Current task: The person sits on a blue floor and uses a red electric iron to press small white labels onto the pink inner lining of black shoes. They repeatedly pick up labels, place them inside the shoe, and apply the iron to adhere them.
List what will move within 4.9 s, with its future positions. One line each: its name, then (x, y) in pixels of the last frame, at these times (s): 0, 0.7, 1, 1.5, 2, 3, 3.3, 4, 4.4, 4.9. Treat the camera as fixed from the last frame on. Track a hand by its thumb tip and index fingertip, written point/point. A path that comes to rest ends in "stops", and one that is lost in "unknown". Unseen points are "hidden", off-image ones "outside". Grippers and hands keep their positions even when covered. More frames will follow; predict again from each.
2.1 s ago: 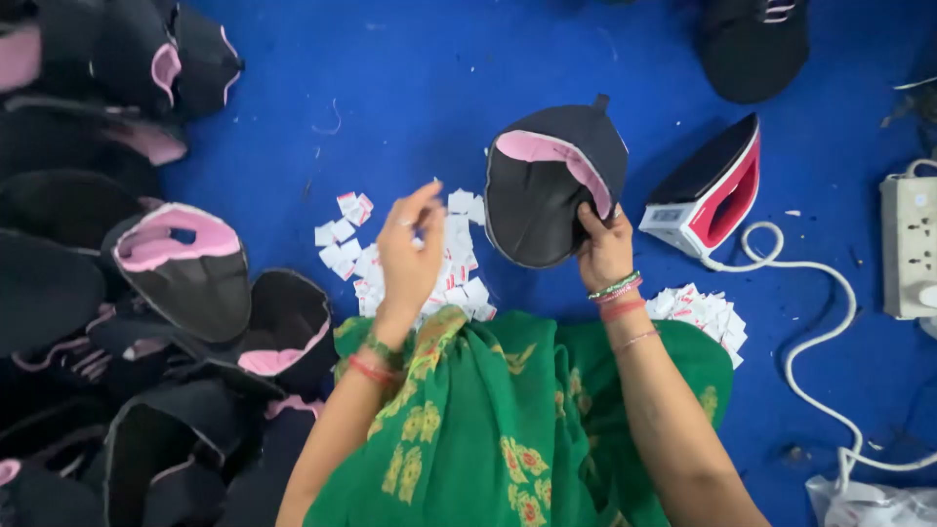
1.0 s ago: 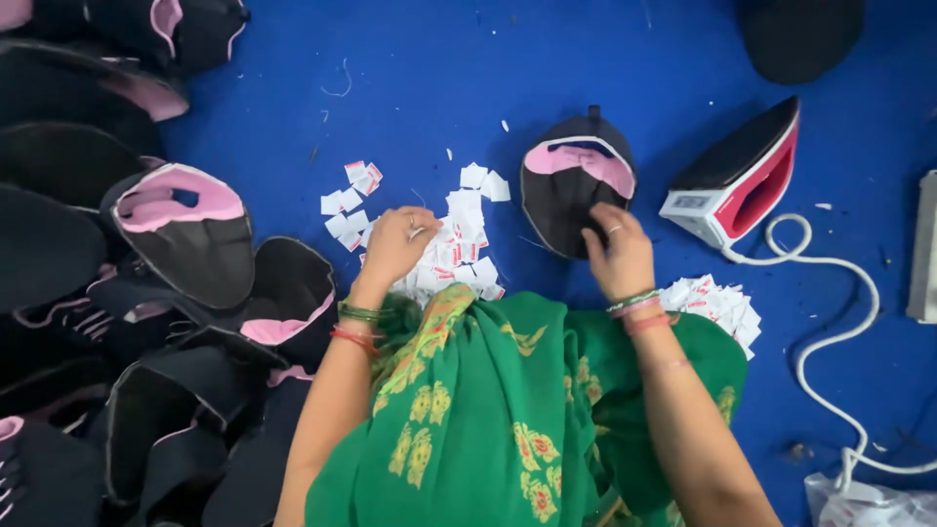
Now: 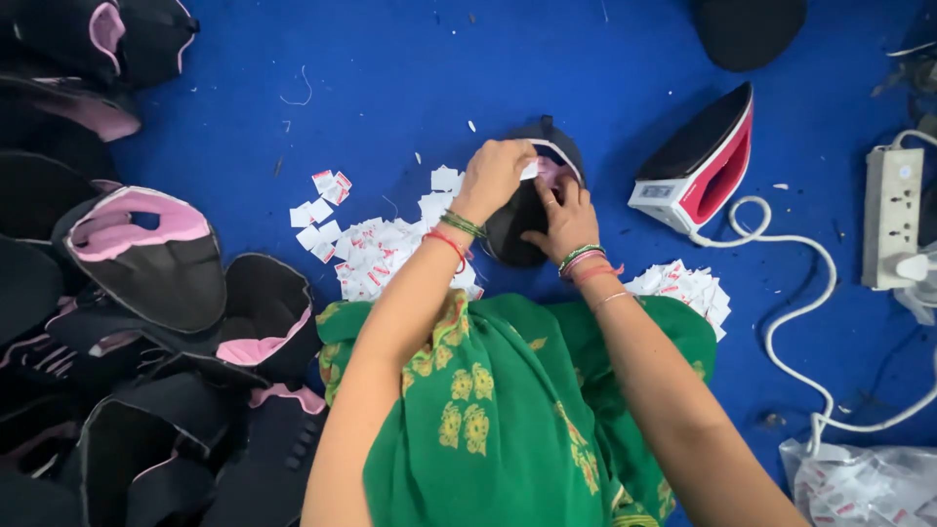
black shoe upper with pink lining: (533, 193) (533, 190) (533, 189) (534, 188) (533, 185) (537, 184) (538, 185) (536, 170) (537, 170) (543, 173)
red and white electric iron: (700, 167) (700, 167) (700, 167) (700, 167) (700, 167) (591, 206) (595, 202) (583, 195) (614, 193) (582, 204)
left hand: (530, 157)/(533, 154) (539, 163)/(536, 162) (511, 193)/(529, 166) (512, 206)/(526, 170) (508, 201)/(523, 166) (520, 202)/(531, 168) (519, 204)/(526, 171) (528, 229)/(529, 198) (517, 223)/(524, 195) (518, 224)/(529, 202)
right hand: (527, 241)/(538, 177) (524, 235)/(541, 173) (526, 236)/(541, 173) (533, 236)/(538, 165) (750, 169)/(774, 149) (552, 191)/(573, 163) (546, 192)/(569, 156) (542, 185)/(561, 145) (565, 181)/(585, 147) (554, 174)/(570, 143)

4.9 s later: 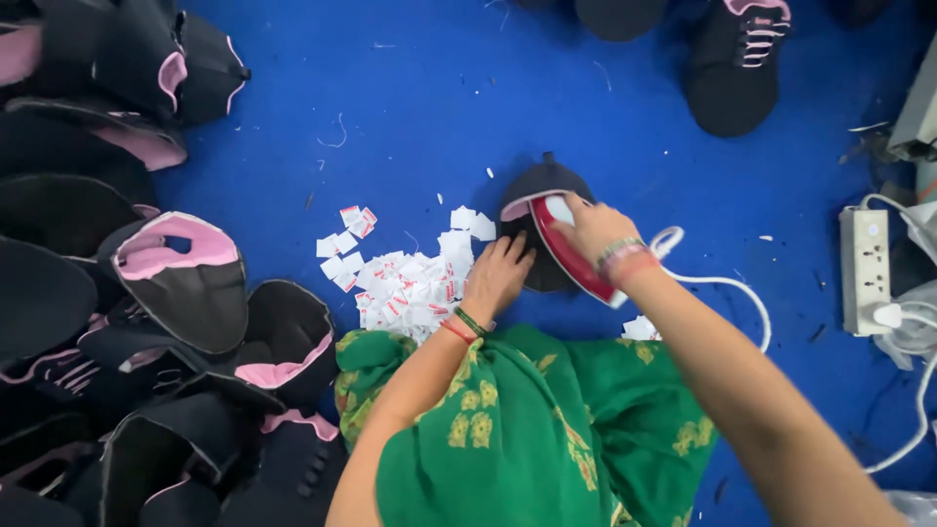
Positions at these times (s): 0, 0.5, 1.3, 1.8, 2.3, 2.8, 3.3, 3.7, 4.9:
black shoe upper with pink lining: (545, 222) (543, 215) (549, 230) (549, 276) hidden hidden hidden hidden hidden
black shoe upper with pink lining: (180, 280) (180, 280) (180, 280) (180, 280) (180, 280) (237, 244) (527, 249) (547, 256) (547, 256)
red and white electric iron: (580, 249) (590, 245) (627, 273) (684, 247) (687, 225) stops
left hand: (521, 267)/(532, 248) (513, 264)/(527, 242) (523, 248)/(526, 239) (531, 214)/(523, 198) (376, 172)/(371, 136) (200, 256)/(195, 268) (491, 271)/(486, 237) (471, 292)/(477, 280) (476, 344)/(483, 339)
right hand: (554, 223)/(569, 196) (559, 237)/(573, 211) (595, 256)/(608, 227) (737, 227)/(712, 235) (728, 255)/(749, 251) (564, 291)/(561, 276) (538, 293)/(540, 271) (665, 322)/(666, 316) (720, 365)/(724, 354)

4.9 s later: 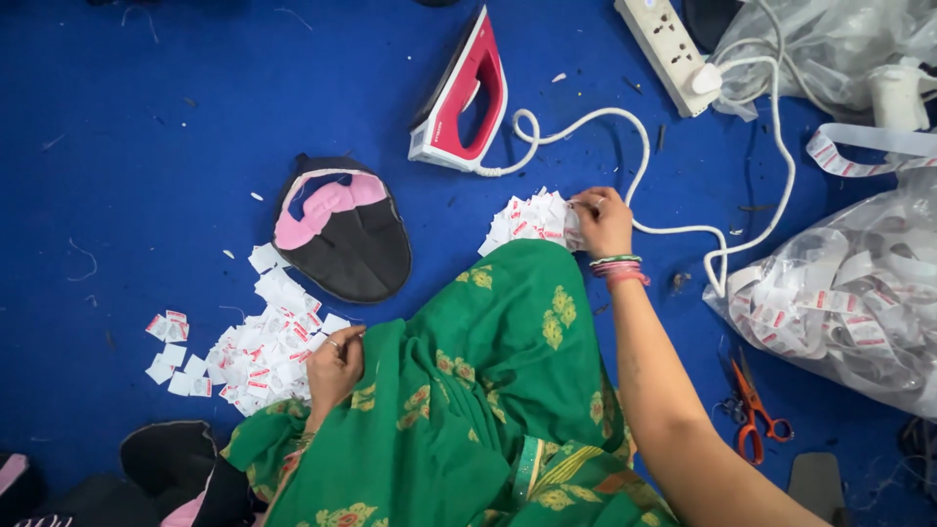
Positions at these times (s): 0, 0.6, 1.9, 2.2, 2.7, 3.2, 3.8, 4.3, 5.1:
red and white electric iron: (463, 100) (463, 100) (463, 100) (463, 100) (463, 100) (463, 100) (463, 100) (450, 88) (410, 203)
small white label: (574, 214) (432, 227) (325, 203) (315, 219) hidden hidden (311, 224) (321, 218) hidden
left hand: (355, 336)/(359, 327) (379, 294)/(377, 265) (328, 208)/(330, 204) (335, 258)/(322, 221) (333, 258)/(319, 219) (333, 261)/(319, 219) (325, 262)/(314, 219) (335, 254)/(324, 214) (338, 250)/(325, 211)
right hand: (577, 209)/(575, 197) (449, 223)/(444, 218) (365, 246)/(334, 210) (364, 247)/(335, 213) (371, 240)/(343, 204) (366, 240)/(336, 203) (514, 93)/(519, 71) (458, 71)/(483, 36) (378, 209)/(346, 186)

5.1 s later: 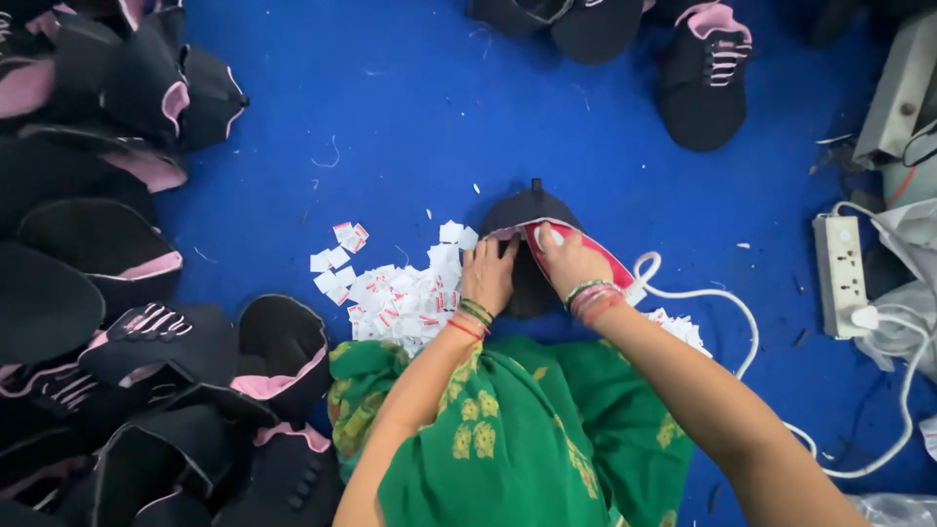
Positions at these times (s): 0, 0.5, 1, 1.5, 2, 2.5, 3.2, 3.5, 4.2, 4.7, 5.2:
black shoe upper with pink lining: (529, 249) (530, 248) (533, 231) (529, 226) (535, 217) (533, 211) (533, 213) (530, 207) (528, 214) (537, 228) (591, 93)
red and white electric iron: (583, 263) (571, 258) (591, 247) (575, 239) (572, 238) (565, 230) (572, 236) (585, 247) (595, 262) (681, 223) (657, 228)
left hand: (503, 264)/(517, 231) (499, 266)/(511, 237) (501, 249)/(509, 221) (501, 239)/(513, 208) (501, 240)/(514, 207) (503, 231)/(512, 209) (496, 235)/(508, 217) (493, 233)/(502, 219) (519, 226)/(523, 190) (497, 226)/(499, 197) (572, 53)/outside
right hand: (559, 253)/(546, 224) (547, 245)/(538, 215) (568, 234)/(565, 211) (551, 213)/(547, 191) (546, 217)/(546, 190) (544, 215)/(540, 192) (546, 213)/(552, 189) (557, 238)/(560, 209) (570, 247)/(566, 220) (724, 198)/(710, 206) (638, 327)/(644, 317)

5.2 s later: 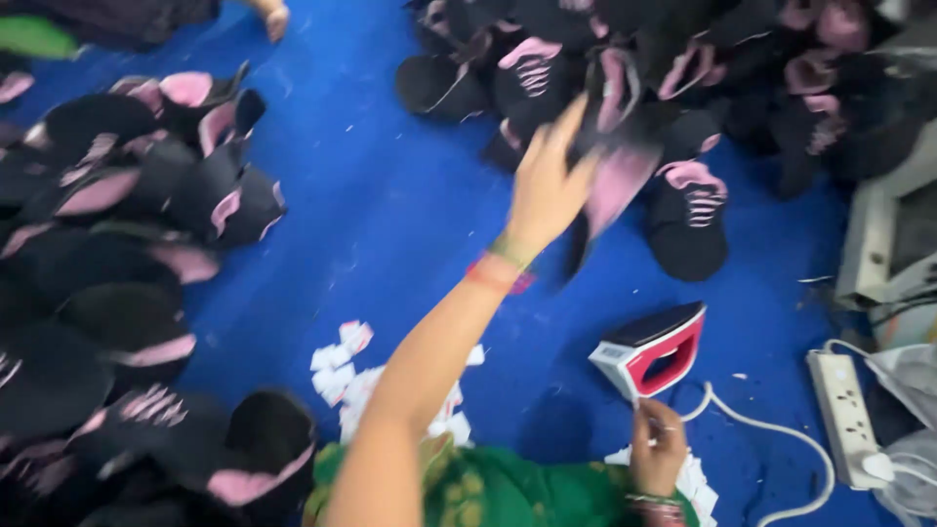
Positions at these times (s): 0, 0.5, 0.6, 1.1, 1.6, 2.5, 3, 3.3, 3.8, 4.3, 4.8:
black shoe upper with pink lining: (266, 451) (266, 451) (266, 451) (434, 240) (529, 320) (540, 321) (536, 319) (531, 320) (543, 325) stops
small white label: hidden hidden hidden hidden hidden hidden hidden (441, 330) (532, 329) (540, 306) (538, 309)
left hand: (593, 156)/(581, 96) (339, 286)/(334, 261) (303, 323)/(310, 292) (393, 253)/(384, 226) (502, 344)/(478, 315) (429, 323)/(433, 319) (432, 360)/(425, 357) (439, 334)/(437, 330) (532, 316)/(532, 315) (536, 296)/(536, 295) (531, 304)/(534, 300)
right hand: (638, 412)/(644, 402) (601, 351)/(601, 347) (594, 346)/(594, 341) (581, 372)/(577, 366) (550, 365)/(568, 341) (551, 366)/(553, 361) (557, 360)/(560, 354) (544, 360)/(550, 346) (513, 378)/(538, 319) (514, 373)/(553, 312) (513, 378)/(545, 312)

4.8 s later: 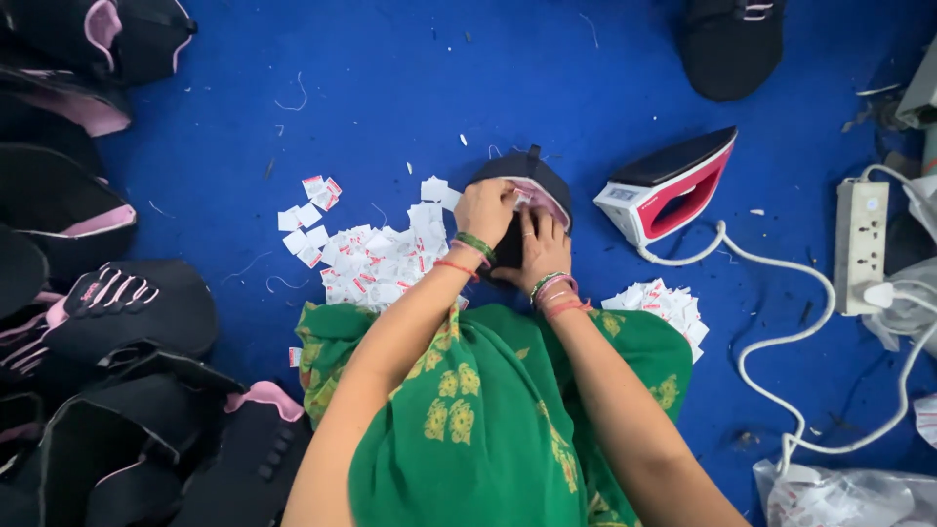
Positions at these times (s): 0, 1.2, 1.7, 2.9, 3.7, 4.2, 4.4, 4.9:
black shoe upper with pink lining: (520, 215) (513, 198) (520, 202) (525, 188) (533, 182) (537, 175) (535, 177) (526, 180)
red and white electric iron: (669, 192) (669, 192) (669, 174) (593, 211) (604, 207) (584, 192) stops
small white label: (520, 198) (515, 179) (520, 182) (524, 165) stops
left hand: (509, 193)/(513, 188) (498, 217)/(507, 178) (502, 214)/(514, 181) (506, 216)/(512, 181) (503, 201)/(511, 167) (504, 203)/(513, 178) (505, 201)/(512, 179) (503, 197)/(511, 160)
right hand: (496, 277)/(527, 201) (534, 213)/(550, 191) (681, 184)/(716, 174) (551, 198)/(562, 164) (557, 204)/(558, 177) (549, 194)/(549, 160) (541, 192)/(549, 160) (545, 186)/(555, 156)

